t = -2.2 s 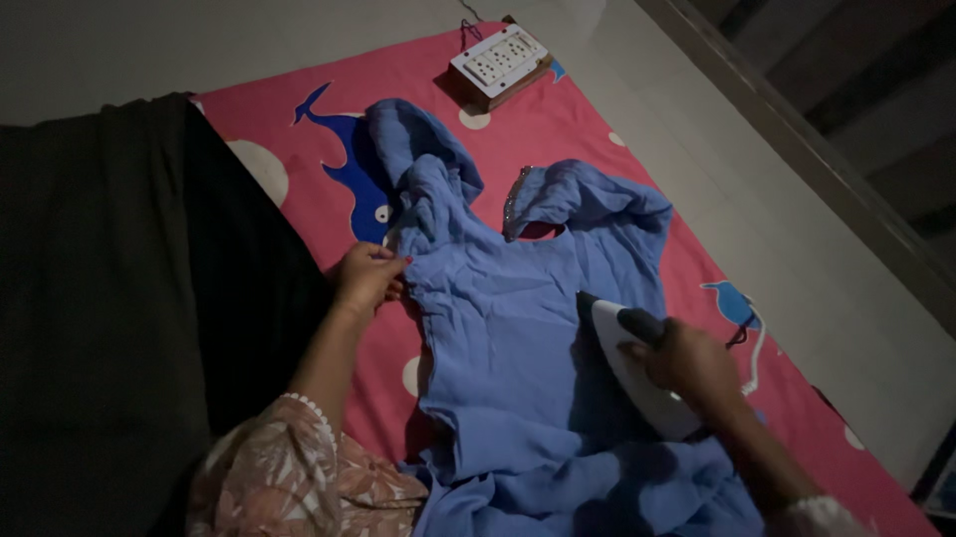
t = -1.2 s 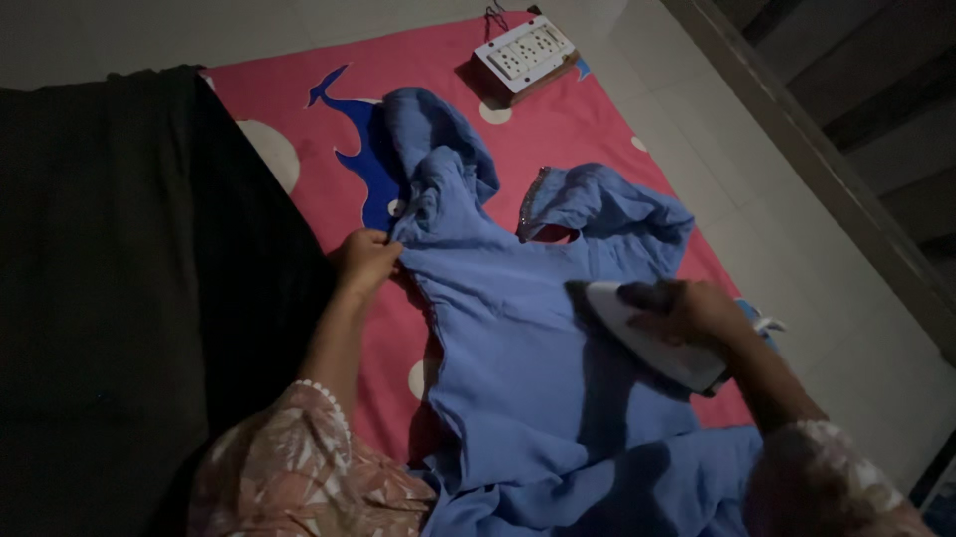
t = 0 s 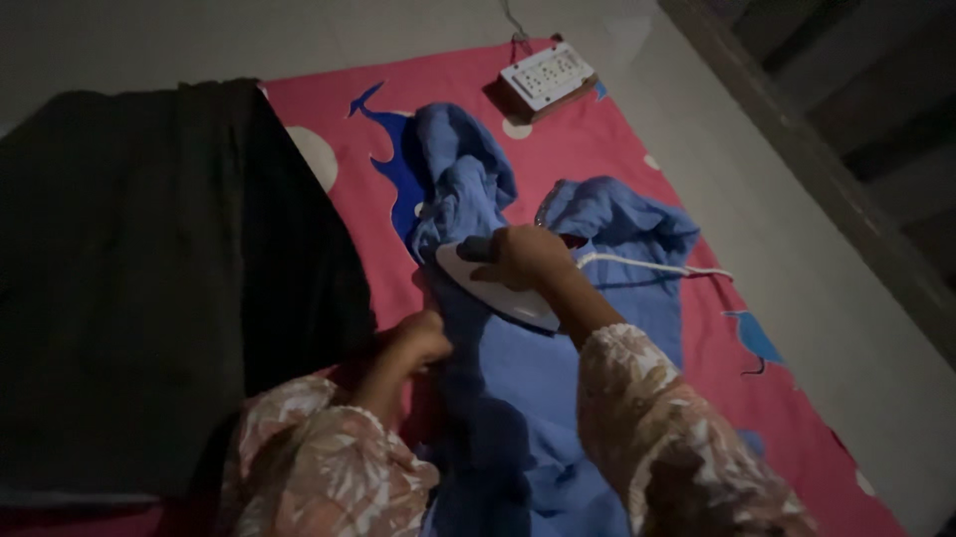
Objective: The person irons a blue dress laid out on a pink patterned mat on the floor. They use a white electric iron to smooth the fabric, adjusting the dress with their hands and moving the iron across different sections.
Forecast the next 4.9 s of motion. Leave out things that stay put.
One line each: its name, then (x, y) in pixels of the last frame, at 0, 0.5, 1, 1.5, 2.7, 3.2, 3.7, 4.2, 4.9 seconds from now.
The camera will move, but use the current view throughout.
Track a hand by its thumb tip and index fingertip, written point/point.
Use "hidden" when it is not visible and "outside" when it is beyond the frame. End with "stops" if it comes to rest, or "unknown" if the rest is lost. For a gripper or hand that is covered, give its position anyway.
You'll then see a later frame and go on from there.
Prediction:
white electric iron: (497, 283) (491, 326) (459, 246) (489, 351) (530, 397) (643, 262) (610, 336) (526, 286) (496, 338)
left hand: (456, 349)/(445, 342) (432, 382)/(420, 362) (410, 373)/(404, 369) (430, 380)/(413, 384) (429, 265)/(415, 265) (435, 259)/(420, 252) (429, 260)/(421, 237) (415, 238)/(416, 241) (412, 240)/(409, 235)
right hand: (474, 279)/(490, 253) (465, 324)/(494, 298) (434, 235)/(446, 212) (458, 352)/(492, 326) (506, 388)/(543, 376) (630, 228)/(665, 246) (585, 314)/(621, 327) (501, 266)/(538, 260) (467, 325)/(505, 318)

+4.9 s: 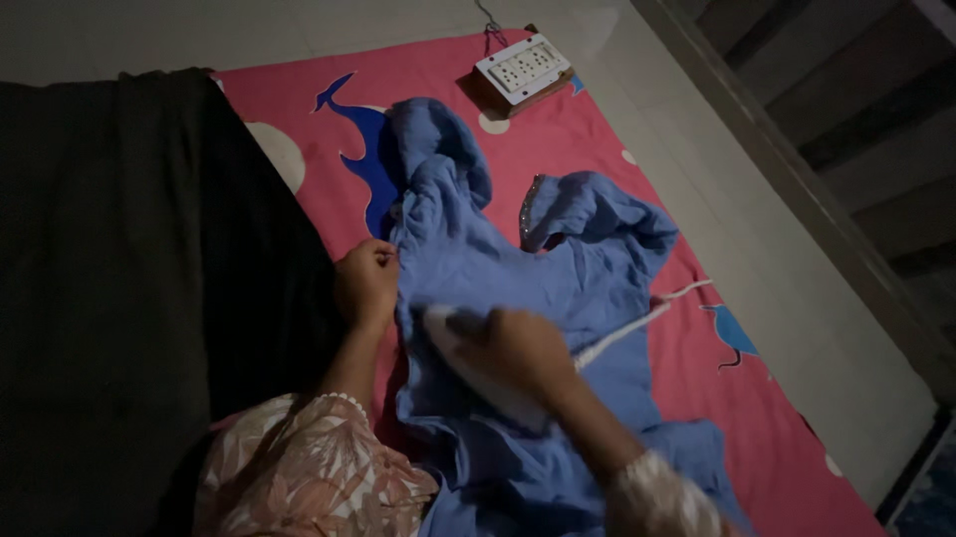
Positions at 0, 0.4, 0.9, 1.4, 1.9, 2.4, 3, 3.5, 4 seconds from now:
white electric iron: (485, 362) (457, 349) (457, 352) (591, 440) (635, 252) (610, 385) (521, 296) (506, 256) (515, 416)
left hand: (395, 253)/(391, 247) (388, 249)/(388, 247) (378, 248)/(375, 240) (520, 342)/(525, 303) (522, 338)/(523, 294) (521, 332)/(519, 288) (471, 240)/(446, 223) (464, 242)/(443, 221) (443, 243)/(424, 221)
right hand: (456, 350)/(494, 340) (426, 334)/(471, 333) (415, 329)/(458, 328) (567, 419)/(606, 409) (621, 218)/(653, 229) (587, 359)/(618, 358) (500, 271)/(532, 273) (481, 226)/(519, 227) (489, 410)/(530, 397)

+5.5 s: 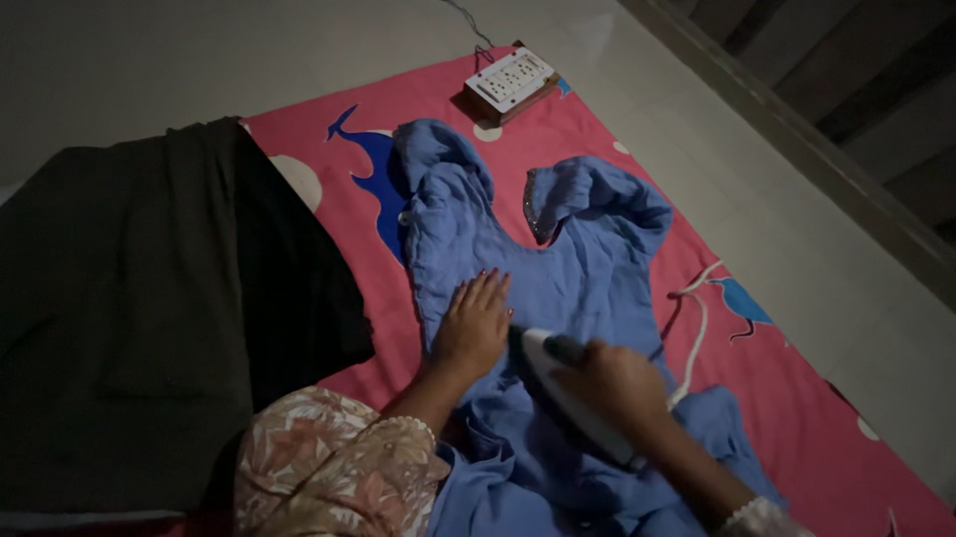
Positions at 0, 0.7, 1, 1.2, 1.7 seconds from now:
white electric iron: (581, 392) (606, 279) (604, 387) (628, 412) (637, 282)
left hand: (509, 312)/(506, 276) (510, 321)/(510, 282) (508, 326)/(508, 289) (538, 315)/(537, 281) (564, 317)/(563, 281)
right hand: (554, 371)/(586, 363) (586, 256)/(605, 247) (582, 372)/(611, 366) (602, 388)/(637, 386) (621, 251)/(655, 259)

